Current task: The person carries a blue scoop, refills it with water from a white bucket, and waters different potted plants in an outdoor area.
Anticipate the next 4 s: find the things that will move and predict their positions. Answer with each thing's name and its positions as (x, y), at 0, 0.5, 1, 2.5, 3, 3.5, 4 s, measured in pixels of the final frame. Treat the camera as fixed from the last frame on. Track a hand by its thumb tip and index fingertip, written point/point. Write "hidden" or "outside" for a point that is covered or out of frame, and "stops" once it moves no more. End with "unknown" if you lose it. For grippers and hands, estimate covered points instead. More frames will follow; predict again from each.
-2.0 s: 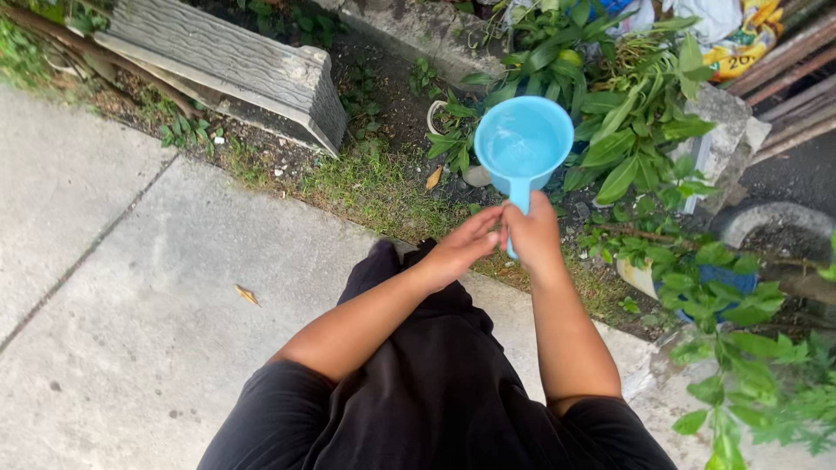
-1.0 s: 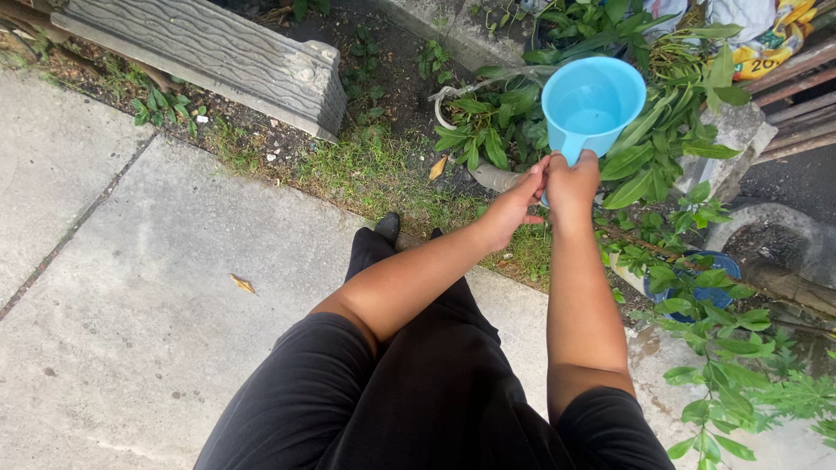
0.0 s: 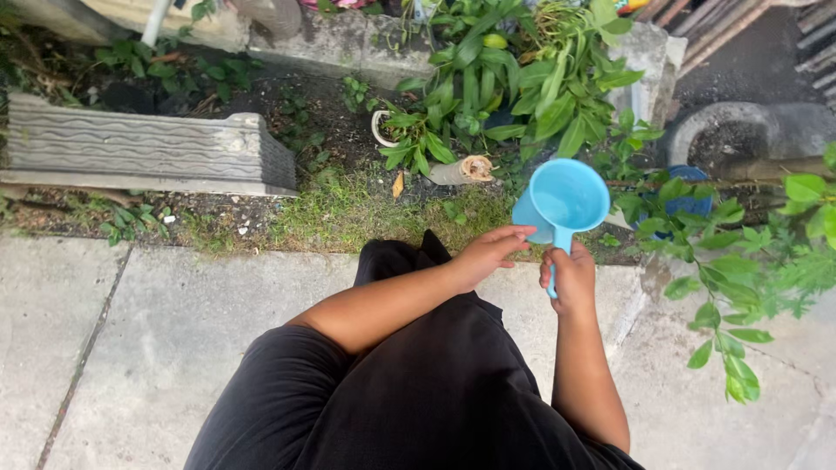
blue plastic scoop: (563, 204) (557, 106) (606, 2) (582, 248) (689, 105) (763, 14) (750, 69)
left hand: (520, 237)/(535, 231) (525, 232)/(533, 226) (490, 238)/(496, 223) (509, 256)/(519, 253) (507, 245)/(514, 244) (499, 268)/(504, 263) (495, 260)/(499, 259)
right hand: (552, 249)/(551, 248) (544, 134)/(542, 139) (571, 32)/(567, 30) (573, 263)/(569, 266) (656, 127)/(659, 134) (702, 45)/(727, 38) (723, 96)/(721, 97)

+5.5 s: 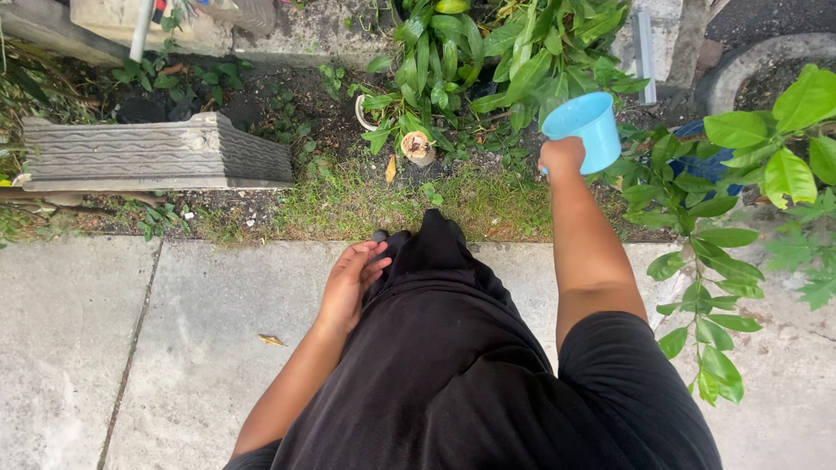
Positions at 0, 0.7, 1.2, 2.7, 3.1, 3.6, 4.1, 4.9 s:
blue plastic scoop: (584, 131) (568, 243) (544, 381) (618, 329) (583, 431) (290, 410) outside outside
left hand: (362, 248)/(375, 244) (434, 240)/(446, 241) (434, 273)/(443, 281) (409, 423)/(421, 421) (348, 467)/(365, 465) outside outside outside
right hand: (547, 152)/(544, 159) (553, 273)/(550, 273) (532, 392)/(527, 386) (618, 348)/(628, 359) (545, 437)/(554, 438) (334, 439)/(336, 426) outside outside

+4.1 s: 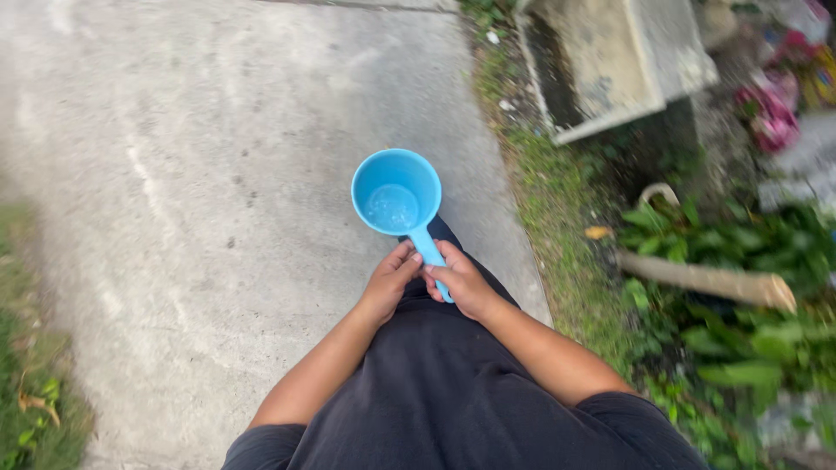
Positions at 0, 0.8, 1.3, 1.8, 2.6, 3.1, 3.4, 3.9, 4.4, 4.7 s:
blue plastic scoop: (397, 198) outside outside outside outside outside outside outside outside outside
left hand: (419, 255)/(432, 244) outside outside outside outside outside outside outside outside outside
right hand: (430, 267)/(421, 256) (291, 1)/outside outside outside outside outside outside outside outside outside

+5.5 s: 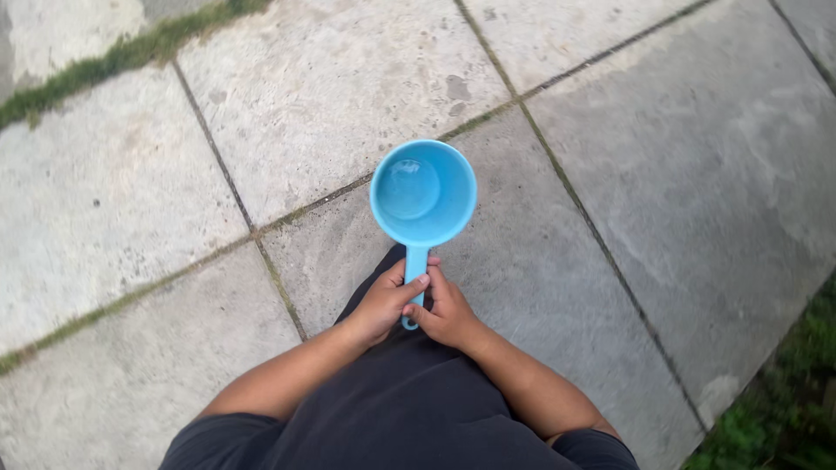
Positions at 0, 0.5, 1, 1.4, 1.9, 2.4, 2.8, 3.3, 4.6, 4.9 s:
blue plastic scoop: (422, 201) outside outside outside outside outside outside outside outside outside
left hand: (424, 277)/(437, 262) (494, 13)/(500, 12) outside outside outside outside outside outside outside outside
right hand: (403, 310)/(412, 265) (474, 57)/(478, 39) outside outside outside outside outside outside outside outside

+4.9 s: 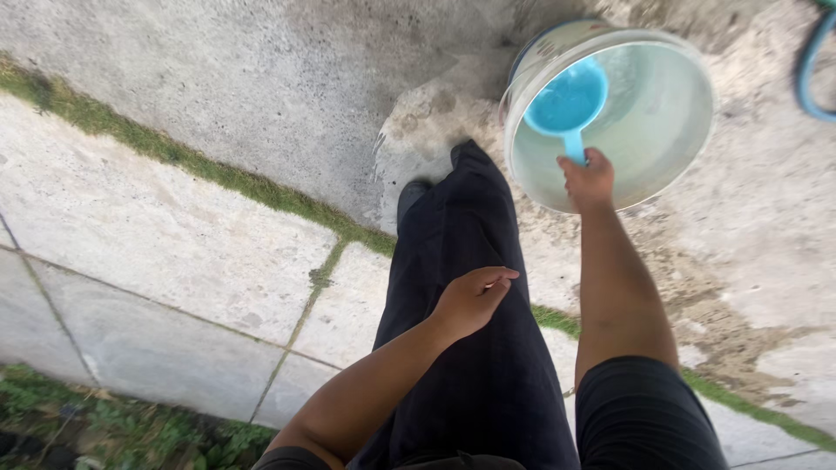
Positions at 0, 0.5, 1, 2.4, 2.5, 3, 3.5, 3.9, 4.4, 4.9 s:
blue plastic scoop: (566, 99) (594, 207) outside outside outside outside outside outside outside outside
left hand: (503, 287)/(510, 281) (449, 442)/(460, 408) outside outside outside outside outside outside outside outside
right hand: (559, 160)/(570, 163) (599, 301)/(609, 301) outside outside outside outside outside outside outside outside

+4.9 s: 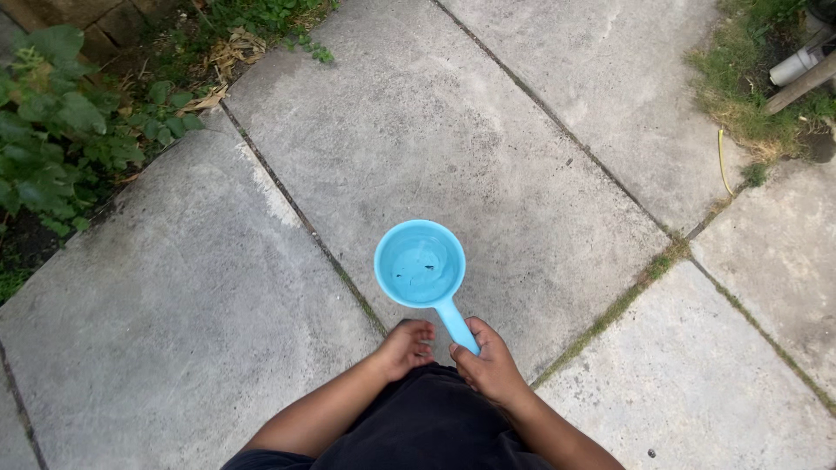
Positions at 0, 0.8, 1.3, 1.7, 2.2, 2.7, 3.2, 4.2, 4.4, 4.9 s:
blue plastic scoop: (421, 269) (492, 41) outside outside outside outside outside outside outside outside
left hand: (427, 322)/(434, 329) (503, 64)/(514, 71) outside outside outside outside outside outside outside outside
right hand: (451, 346)/(451, 336) (520, 80)/(516, 77) outside outside outside outside outside outside outside outside

